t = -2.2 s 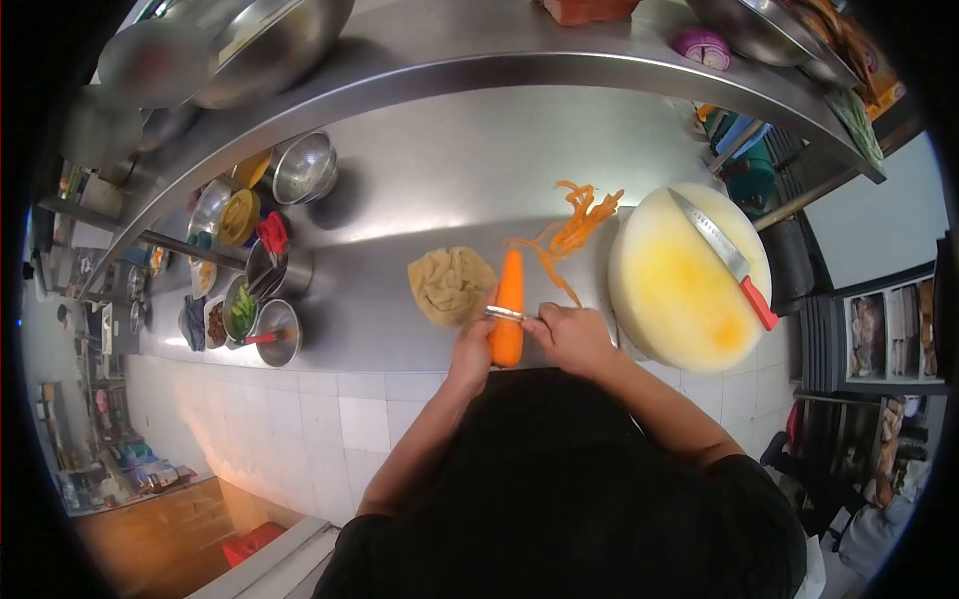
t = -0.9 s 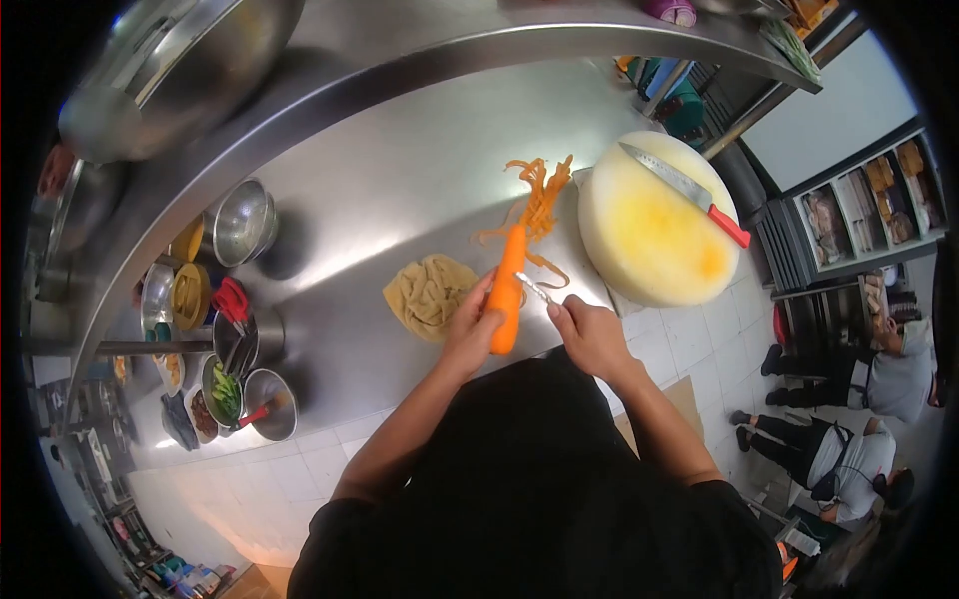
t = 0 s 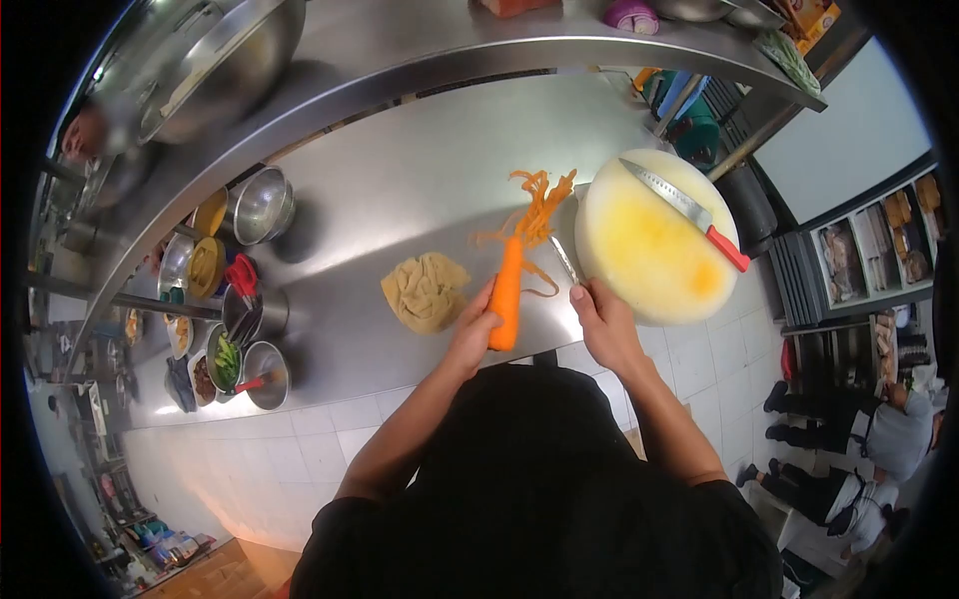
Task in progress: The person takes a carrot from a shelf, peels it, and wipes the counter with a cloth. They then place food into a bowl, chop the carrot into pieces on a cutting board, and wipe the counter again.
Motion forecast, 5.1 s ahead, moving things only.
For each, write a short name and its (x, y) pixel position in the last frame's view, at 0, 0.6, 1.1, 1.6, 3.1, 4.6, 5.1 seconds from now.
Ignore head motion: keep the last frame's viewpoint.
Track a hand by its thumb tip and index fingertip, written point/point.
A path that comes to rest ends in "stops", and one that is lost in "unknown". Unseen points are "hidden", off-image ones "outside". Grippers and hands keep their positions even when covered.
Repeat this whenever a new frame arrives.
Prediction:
carrot: (508, 295) (483, 285) (468, 299) stops
black-handled peeler: (575, 279) (810, 89) (728, 34) stops
bunch of carrot peels: (539, 208) (539, 208) (539, 208) (551, 192) (600, 343) (736, 224) hidden
left hand: (498, 318)/(497, 276) (523, 309)/(482, 269) (564, 290)/(501, 235) (567, 213)/(539, 163) (599, 319)/(579, 286) (640, 317)/(633, 314) (466, 485)/(454, 493)
right hand: (573, 292)/(581, 301) (817, 127)/(828, 107) (769, 130)/(776, 115) (603, 359)/(601, 350) (605, 315)/(595, 328) (762, 224)/(762, 222) (640, 415)/(644, 407)

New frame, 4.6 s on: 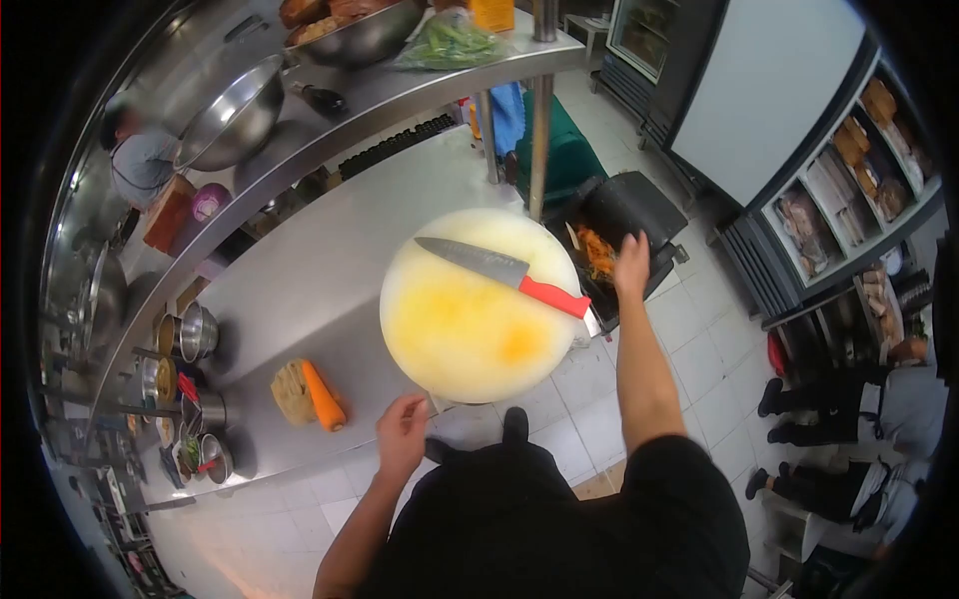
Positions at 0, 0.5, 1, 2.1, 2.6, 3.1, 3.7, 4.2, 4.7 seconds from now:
left hand: (423, 405)/(421, 401) (381, 547)/(377, 554) (351, 556)/(346, 551) outside outside (219, 597)/outside outside (176, 586)/(180, 589) (190, 591)/(196, 596)
right hand: (629, 240)/(638, 235) (549, 476)/(559, 466) (286, 467)/(282, 444) (199, 550)/(199, 546) (233, 515)/(237, 512) (222, 526)/(224, 525) (162, 534)/(165, 532) (175, 533)/(177, 533) (153, 528)/(154, 528)

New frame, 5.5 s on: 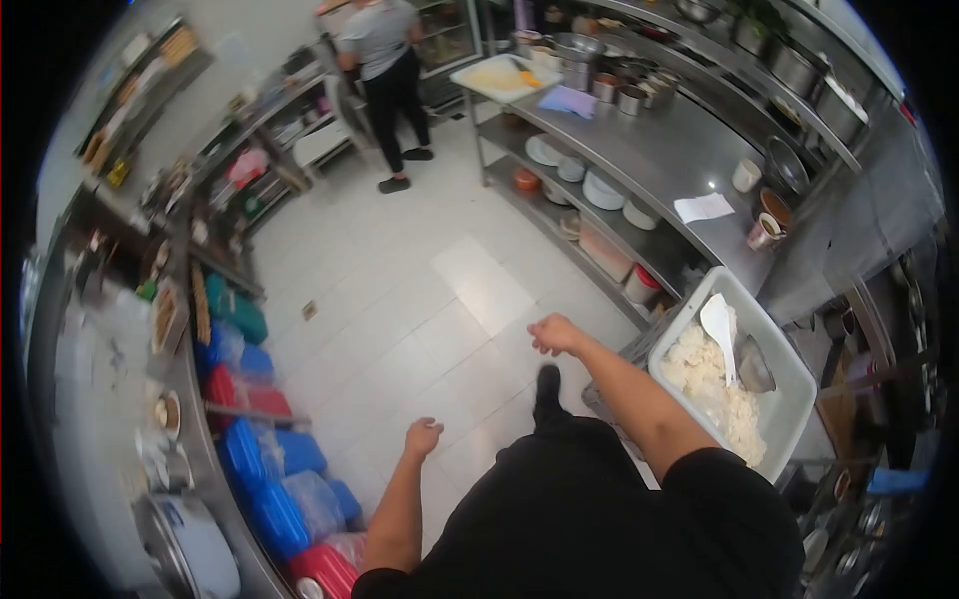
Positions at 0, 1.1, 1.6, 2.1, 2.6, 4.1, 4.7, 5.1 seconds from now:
white plate: hidden hidden hidden hidden (571, 163) (589, 85) stops
white bowl: hidden hidden hidden hidden (623, 211) (583, 95) (583, 115) (583, 118)
left hand: (444, 426)/(434, 421) (579, 193)/(576, 191) (584, 193)/(581, 192) (585, 190)/(582, 190) (549, 175)/(552, 178) outside stops
right hand: (530, 332)/(533, 338) (643, 225)/(647, 218) (645, 226)/(649, 220) (646, 228)/(649, 223) (614, 219)/(613, 217) (566, 109)/(566, 109) (559, 132)/(563, 127) (559, 135)/(562, 129)

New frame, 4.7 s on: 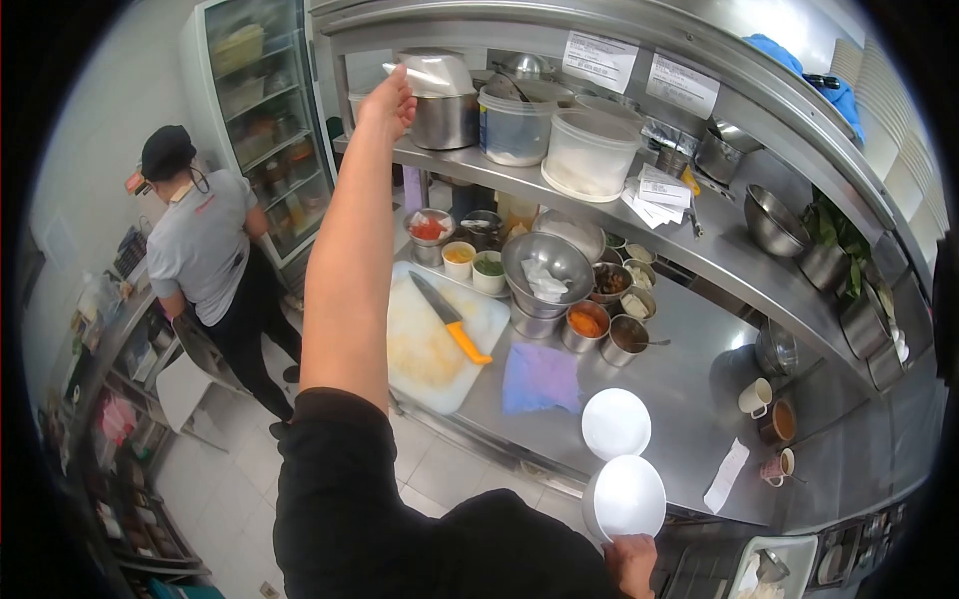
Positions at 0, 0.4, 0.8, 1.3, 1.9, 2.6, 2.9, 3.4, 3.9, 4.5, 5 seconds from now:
white plate: (616, 422) (616, 422) (616, 422) (616, 422) (616, 422) (616, 422) (625, 429) (650, 498) outside hidden hidden
white bowl: (626, 499) (627, 502) (627, 499) (629, 494) (674, 490) (637, 412) (627, 419) (652, 481) outside hidden hidden
white paper napkin: (414, 73) (411, 74) (405, 64) (368, 63) (599, 406) (601, 452) (600, 453) hidden hidden hidden hidden
left hand: (407, 72)/(408, 81) (404, 73)/(406, 80) (393, 68)/(395, 73) (360, 63)/(361, 65) (613, 450)/(614, 443) (586, 403)/(581, 396) (600, 391)/(589, 391) (634, 452)/(622, 447) outside unknown
right hand: (606, 548)/(611, 543) (605, 551)/(610, 546) (608, 548)/(612, 543) (612, 543)/(615, 538) (645, 536)/(649, 536) (620, 455)/(618, 452) (635, 436)/(655, 426) (684, 503)/(669, 499) outside unknown

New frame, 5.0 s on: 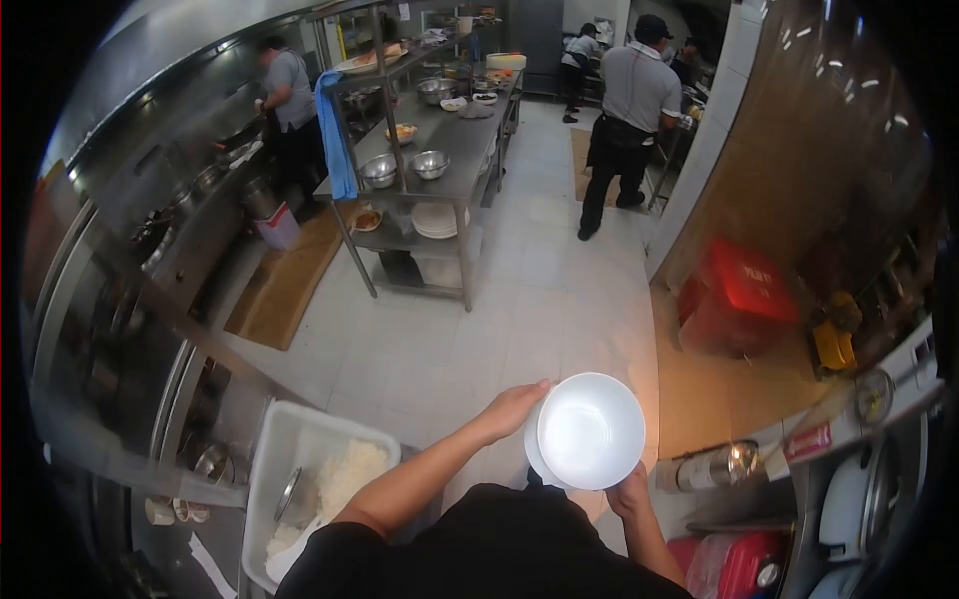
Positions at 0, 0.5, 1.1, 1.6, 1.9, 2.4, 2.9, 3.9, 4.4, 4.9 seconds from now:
white plate: (545, 451) (594, 265) (507, 172) (475, 146) (458, 135) (440, 124) stops
white bowl: (590, 430) (589, 237) (508, 153) (469, 132) (451, 122) (432, 110) stops
white paper napkin: hidden (570, 294) (499, 187) (463, 154) (445, 140) hidden hidden hidden hidden hidden
steel bowl of mixed chopped vegetables: (400, 133) (400, 133) (400, 133) (400, 133) (400, 133) (402, 135) (430, 134) (442, 134) (441, 133) (421, 130)
left hand: (545, 381)/(550, 392) (454, 370)/(448, 380) (436, 288)/(434, 299) (434, 285)/(441, 293) (482, 251)/(485, 260) (473, 220)/(473, 230) (470, 137)/(468, 145) (450, 136)/(446, 141) (447, 137)/(444, 142) (430, 128)/(425, 134)
right hand: (613, 453)/(604, 445) (613, 261)/(605, 263) (529, 167)/(524, 168) (486, 140)/(483, 141) (467, 129)/(464, 131) (419, 124)/(421, 128) (440, 122)/(437, 118) (437, 116)/(428, 117) (442, 117)/(434, 118) (468, 106)/(468, 105)

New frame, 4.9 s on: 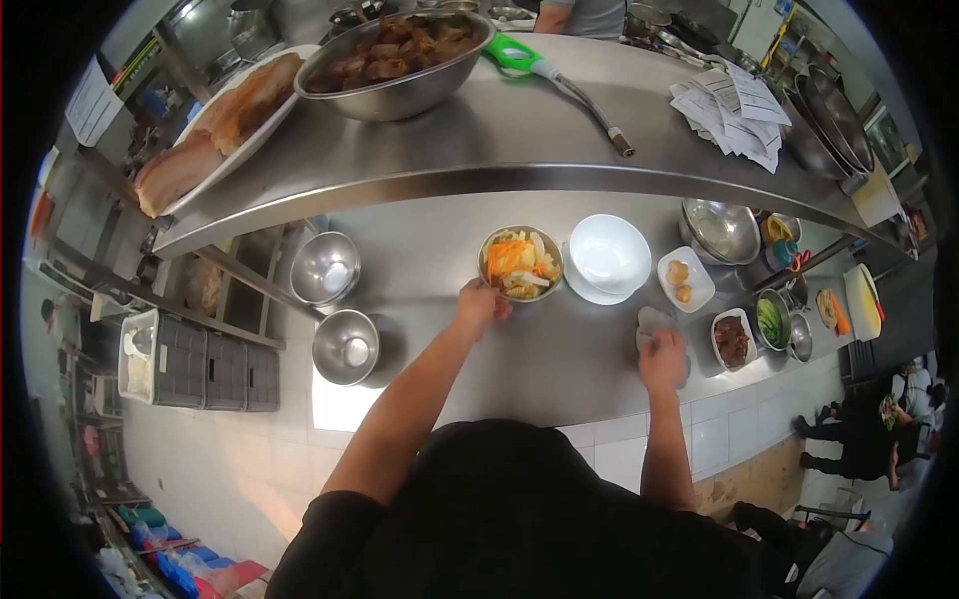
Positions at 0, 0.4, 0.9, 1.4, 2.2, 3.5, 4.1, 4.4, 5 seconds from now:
steel bowl of mixed chopped vegetables: (520, 264) (527, 233) stops
light grey cloth: (659, 338) (663, 343) (506, 367) (538, 357) (607, 368) (644, 379) (487, 331) (510, 351) (625, 358)
blue-grey cloth: hidden hidden hidden (463, 370) (437, 386) (430, 378) (420, 353) (420, 353) (443, 347)
left hand: (495, 290)/(495, 282) (482, 339)/(486, 337) (462, 357)/(468, 355) (461, 367)/(437, 334) (428, 405)/(442, 374) (434, 393)/(434, 359) (480, 331)/(483, 314) (491, 401)/(496, 366) (452, 363)/(434, 323)
right hand: (642, 339)/(650, 335) (636, 353)/(658, 327) (523, 350)/(530, 332) (536, 364)/(552, 325) (610, 371)/(616, 352) (617, 379)/(641, 361) (503, 337)/(483, 329) (574, 337)/(595, 316) (601, 385)/(618, 368)

